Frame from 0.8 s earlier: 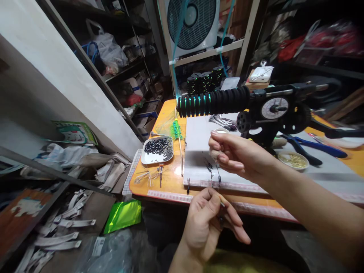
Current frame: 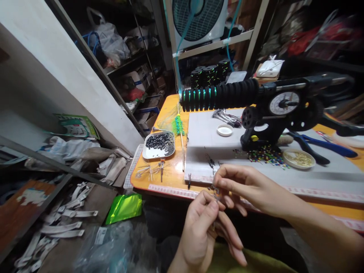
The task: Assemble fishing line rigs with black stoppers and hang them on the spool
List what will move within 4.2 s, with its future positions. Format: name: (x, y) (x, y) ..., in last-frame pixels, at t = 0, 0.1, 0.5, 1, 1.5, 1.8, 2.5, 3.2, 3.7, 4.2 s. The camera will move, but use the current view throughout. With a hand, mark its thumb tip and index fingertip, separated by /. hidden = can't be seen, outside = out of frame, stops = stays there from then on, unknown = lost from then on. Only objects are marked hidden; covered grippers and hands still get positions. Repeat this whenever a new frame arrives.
fishing line rig with black stoppers: (216, 196) (216, 194) (215, 183) (215, 195) (215, 213) (218, 219) (217, 213) (215, 207) hidden hidden
left hand: (212, 196)/(221, 210) (212, 196)/(221, 210) (199, 154)/(197, 149) (202, 190)/(224, 203) (209, 221)/(226, 250) (211, 231)/(236, 262) (212, 210)/(232, 202) (210, 209)/(231, 238) (210, 223)/(232, 259) (207, 231)/(230, 268)
right hand: (213, 182)/(219, 191) (215, 179)/(221, 190) (218, 170)/(215, 173) (208, 163)/(195, 170) (210, 172)/(226, 190) (214, 171)/(230, 189) (216, 174)/(205, 183) (211, 169)/(228, 191) (211, 168)/(230, 189) (211, 167)/(229, 187)

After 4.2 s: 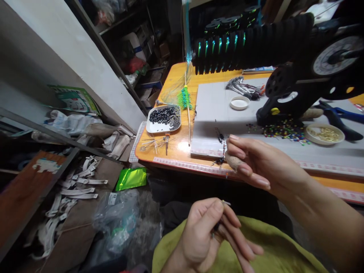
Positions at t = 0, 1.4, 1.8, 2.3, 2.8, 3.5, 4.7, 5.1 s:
left hand: (211, 198)/(232, 227) (230, 182)/(227, 156) (235, 166)/(240, 174) (238, 186)/(249, 205) (231, 193)/(245, 212) (200, 180)/(197, 169) (201, 172)/(203, 165) (206, 166)/(210, 158)
right hand: (225, 137)/(242, 159) (249, 138)/(222, 154) (244, 137)/(238, 161) (248, 131)/(262, 159) (242, 132)/(250, 158) (245, 102)/(233, 107) (242, 119)/(244, 128) (242, 133)/(246, 141)

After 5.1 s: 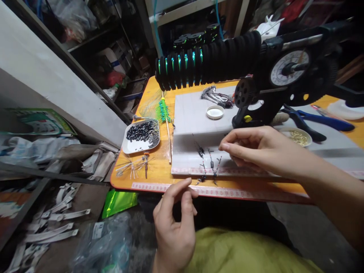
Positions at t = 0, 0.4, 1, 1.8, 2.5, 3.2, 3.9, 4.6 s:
fishing line rig with black stoppers: (216, 176) (217, 174) (221, 165) (219, 165) (243, 178) (233, 188) (218, 213) (214, 216)
left hand: (186, 193)/(190, 181) (184, 182)/(188, 170) (178, 141)/(177, 131) (182, 162)/(187, 150) (247, 180)/(256, 195) (235, 194)/(251, 214) (219, 219)/(228, 210) (212, 221)/(207, 229)
right hand: (217, 151)/(223, 157) (216, 156)/(220, 161) (220, 157)/(222, 165) (224, 128)/(230, 142) (243, 133)/(237, 145) (228, 171)/(230, 175) (219, 172)/(215, 177) (212, 212)/(208, 214)

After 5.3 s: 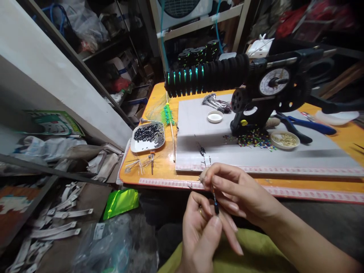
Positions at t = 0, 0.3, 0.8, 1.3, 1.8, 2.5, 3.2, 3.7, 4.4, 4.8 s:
left hand: (214, 215)/(211, 218) (215, 221)/(212, 222) (213, 222)/(209, 223) (212, 220)/(209, 221) (211, 221)/(209, 221) (214, 219)/(211, 219) (212, 220)/(210, 220) (210, 219)/(209, 218) stops
right hand: (211, 177)/(208, 185) (213, 169)/(212, 180) (214, 176)/(213, 185) (213, 172)/(203, 185) (212, 182)/(209, 194) (216, 173)/(207, 178) (214, 178)/(201, 189) (212, 184)/(209, 197) (213, 190)/(204, 194) (210, 191)/(207, 202)

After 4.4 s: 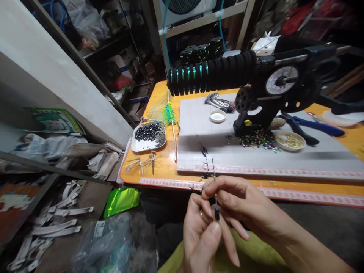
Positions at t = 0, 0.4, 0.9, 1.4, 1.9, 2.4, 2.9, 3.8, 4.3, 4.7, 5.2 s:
fishing line rig with black stoppers: (217, 212) (217, 213) (215, 213) (214, 213) (217, 215) (216, 208) stops
right hand: (216, 192)/(206, 197) (213, 193)/(210, 204) (213, 182)/(205, 192) (211, 185)/(205, 197) (216, 194)/(207, 204) (215, 208)/(212, 214) (217, 200)/(207, 203) (220, 208)/(211, 210) (219, 216)/(215, 219) (214, 213)/(207, 219) (217, 192)/(212, 196)

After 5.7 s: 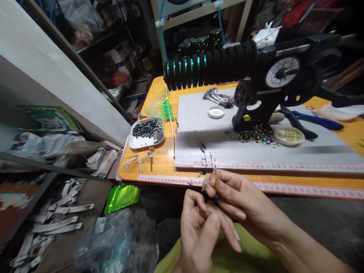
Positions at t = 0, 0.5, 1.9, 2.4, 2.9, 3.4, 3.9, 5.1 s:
fishing line rig with black stoppers: (216, 199) (217, 187) (223, 174) (229, 184) (226, 184) (230, 189) (230, 191) (227, 190)
left hand: (211, 212)/(207, 216) (215, 199)/(211, 204) (229, 180)/(221, 187) (230, 192)/(223, 198) (232, 194)/(224, 201) (231, 196)/(222, 202) (234, 199)/(224, 204) (227, 193)/(221, 200)
right hand: (212, 180)/(208, 194) (218, 172)/(207, 172) (241, 163)/(233, 161) (225, 171)/(224, 179) (228, 172)/(221, 180) (227, 170)/(223, 177) (230, 173)/(228, 183) (229, 182)/(223, 189)

